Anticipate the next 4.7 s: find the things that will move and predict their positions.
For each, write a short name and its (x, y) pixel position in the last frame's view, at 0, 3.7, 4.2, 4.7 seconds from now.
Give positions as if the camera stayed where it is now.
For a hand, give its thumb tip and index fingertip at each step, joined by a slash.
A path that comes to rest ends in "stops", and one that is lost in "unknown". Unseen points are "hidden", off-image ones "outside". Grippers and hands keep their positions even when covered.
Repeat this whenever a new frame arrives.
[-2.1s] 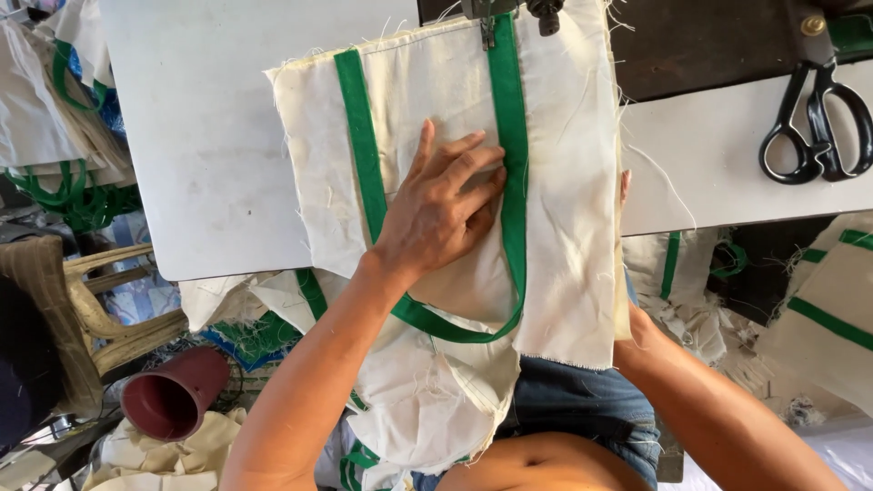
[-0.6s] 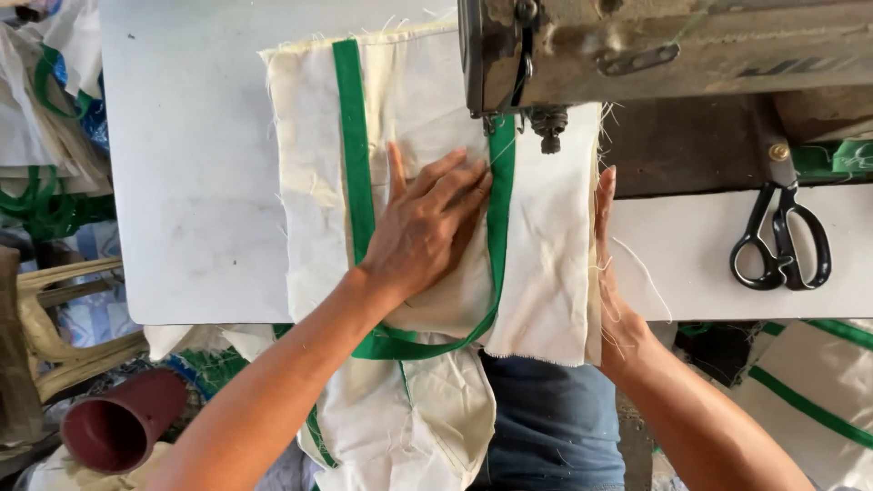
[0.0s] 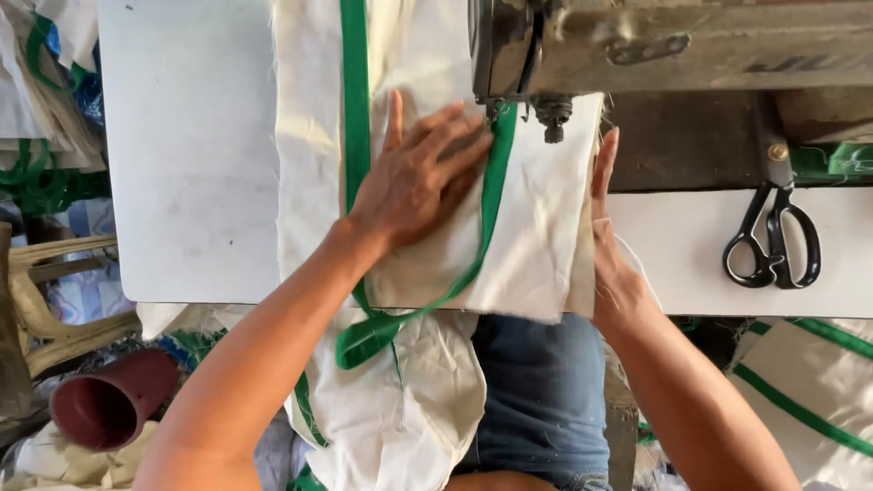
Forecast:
white bag panel with green handle: (436, 143) (429, 147) (424, 143) (321, 187)
left hand: (437, 153)/(491, 136) (482, 176)/(488, 154) (504, 174)/(472, 89) (392, 225)/(370, 143)

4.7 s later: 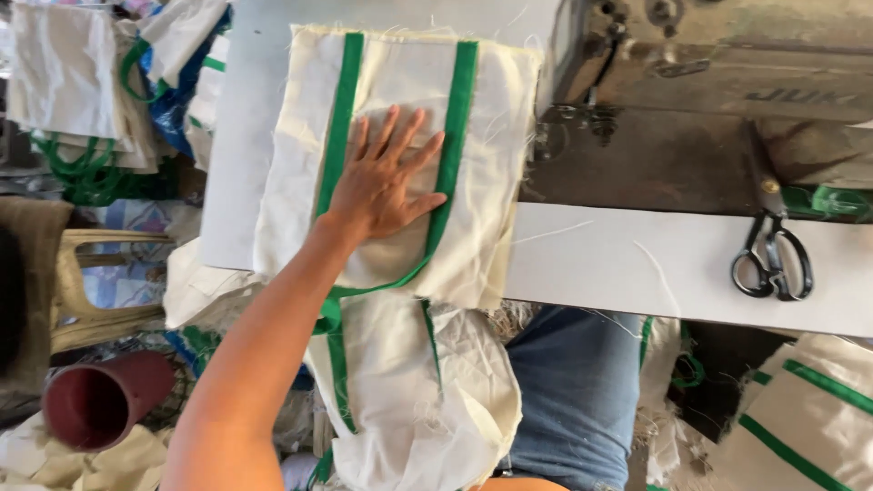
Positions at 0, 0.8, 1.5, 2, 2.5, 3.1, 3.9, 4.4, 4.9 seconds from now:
white bag panel with green handle: (398, 166) (345, 222) (308, 222) (333, 189) (390, 205) (381, 218) (363, 215) stops
left hand: (451, 206)/(443, 136) (403, 278)/(383, 197) (355, 247)/(354, 184) (361, 184)/(301, 123) (390, 208)/(371, 142) (330, 167)/(297, 126) (253, 138)/(212, 132) (243, 140)/(227, 139) (349, 176)/(307, 128)

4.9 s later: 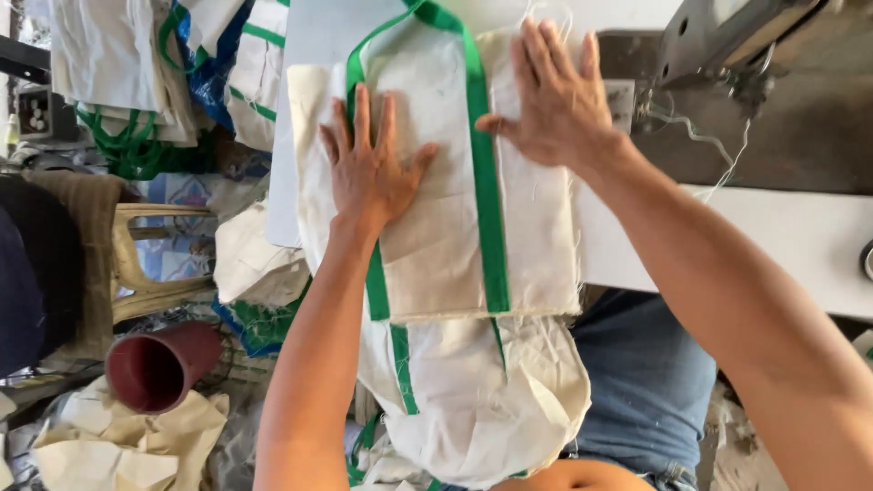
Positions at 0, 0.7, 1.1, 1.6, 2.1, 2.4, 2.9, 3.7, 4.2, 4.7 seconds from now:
white bag panel with green handle: (436, 188) (434, 178) (444, 188) (446, 187) (446, 185) (451, 184) (451, 184) (410, 192) stops
left hand: (428, 150)/(381, 97) (428, 123)/(387, 77) (512, 177)/(483, 115) (512, 289)/(531, 254) (521, 274)/(531, 266) (525, 295)/(533, 277) (546, 156)/(531, 86) (505, 199)/(503, 131) (505, 199)/(503, 132) (512, 215)/(506, 137)
right hand: (468, 128)/(511, 45) (555, 329)/(540, 240) (558, 336)/(557, 283) (568, 296)/(569, 255) (573, 270)/(574, 272) (581, 276)/(576, 280) (588, 310)/(579, 296) (527, 181)/(529, 108) (520, 187)/(529, 120) (513, 154)/(535, 110)

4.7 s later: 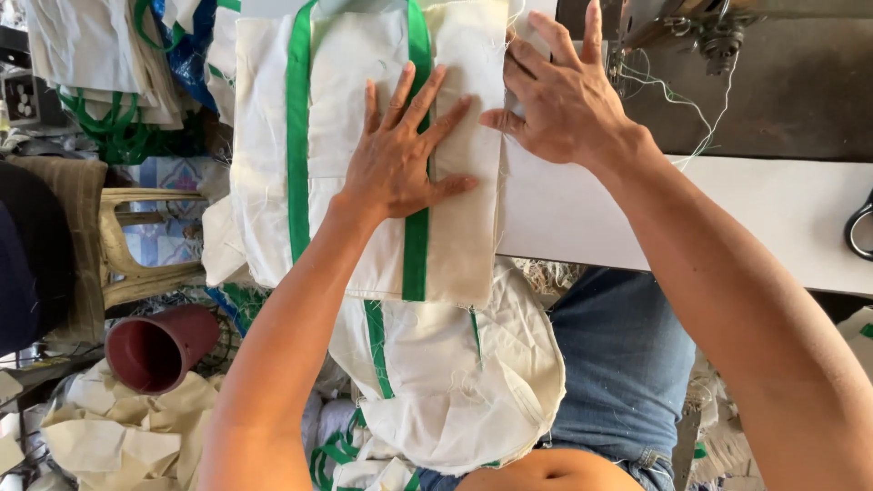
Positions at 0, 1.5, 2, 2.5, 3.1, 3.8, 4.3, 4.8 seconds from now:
white bag panel with green handle: (366, 157) hidden (398, 177) (395, 130) (429, 125) (400, 247) (378, 336) (378, 336)
cream-lined bag piece with green handle: (457, 375) (457, 375) (457, 375) (457, 375) (457, 375) (457, 375) (457, 375) (435, 347)
right hand: (482, 115)/(508, 65) (513, 322)/(521, 305) (487, 329)/(471, 250) (501, 306)/(513, 242) (532, 231)/(532, 140) (541, 345)/(538, 304) (475, 424)/(467, 411) (367, 473)/(365, 417)

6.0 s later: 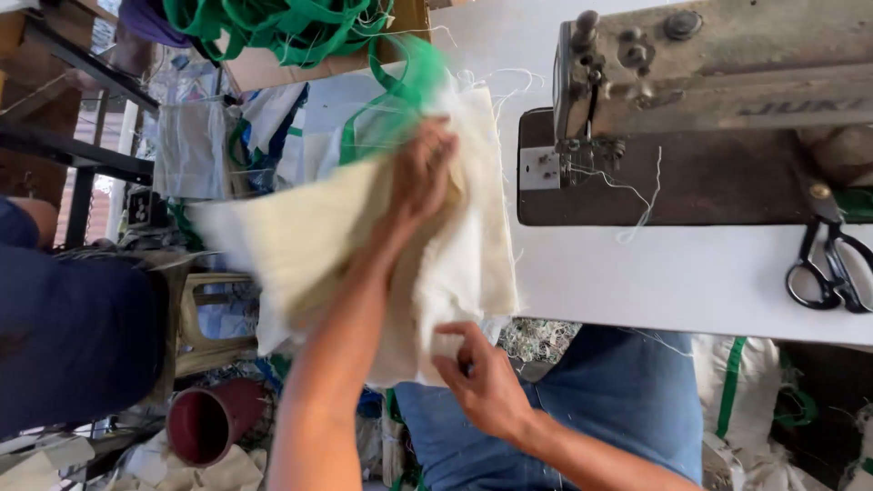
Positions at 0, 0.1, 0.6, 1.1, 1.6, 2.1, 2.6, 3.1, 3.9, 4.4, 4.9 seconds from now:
white bag panel with green handle: (494, 225) (494, 225) (494, 225) (494, 225) (494, 225) (494, 225) hidden hidden hidden (417, 196) (425, 193)
cream-lined bag piece with green handle: (382, 252) (411, 253) (392, 236) (401, 231) (225, 304) (342, 206) (402, 219) (406, 223) (417, 255) (444, 292) (442, 290)
left hand: (440, 137)/(446, 135) (443, 138)/(439, 129) (414, 91)/(396, 61) (364, 102)/(366, 116) (26, 161)/(40, 192) (447, 79)/(443, 86) (473, 93)/(465, 97) (477, 91)/(473, 85) (515, 177)/(512, 135) (560, 234)/(557, 187) (563, 247)/(563, 205)
right hand: (437, 363)/(439, 342) (453, 359)/(461, 351) (454, 363)/(464, 349) (475, 250)/(497, 192) (366, 377)/(383, 367) (460, 304)/(482, 318) (495, 300)/(505, 274) (502, 302)/(510, 276) (547, 346)/(541, 350) (578, 165)/(577, 171) (571, 219)/(548, 200)

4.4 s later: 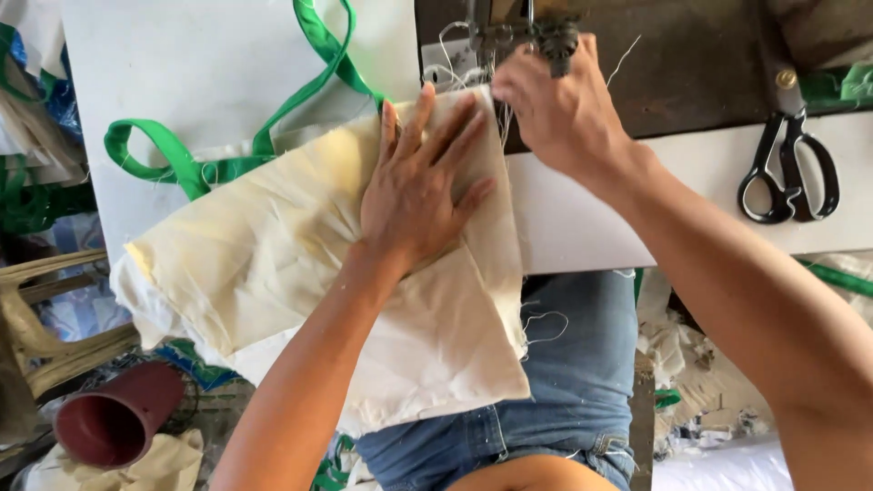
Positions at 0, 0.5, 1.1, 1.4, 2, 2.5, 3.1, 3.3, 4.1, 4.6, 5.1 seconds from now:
white bag panel with green handle: (280, 147) (291, 143) (288, 135) (303, 123) (318, 117) (312, 126) (308, 126) (311, 122) (318, 117) (309, 118) (300, 124)
cream-lined bag piece with green handle: (355, 266) (349, 261) (351, 257) (362, 243) (388, 238) (390, 241) (387, 244) (395, 244) (397, 246) (387, 247) (373, 256)
left hand: (495, 179)/(484, 111) (502, 198)/(496, 137) (501, 176)/(496, 109) (502, 175)/(498, 108) (505, 176)/(496, 111) (505, 176)/(496, 114) (506, 176)/(496, 116) (507, 175)/(497, 116) (506, 177)/(495, 110) stops
right hand: (510, 73)/(509, 82) (508, 157)/(474, 131) (572, 68)/(611, 79) (527, 133)/(521, 103) (523, 143)/(513, 112) (527, 165)/(498, 125) (533, 173)/(515, 125) (534, 166)/(507, 114) (535, 173)/(498, 116) (537, 170)/(498, 114) (530, 164)/(502, 101)

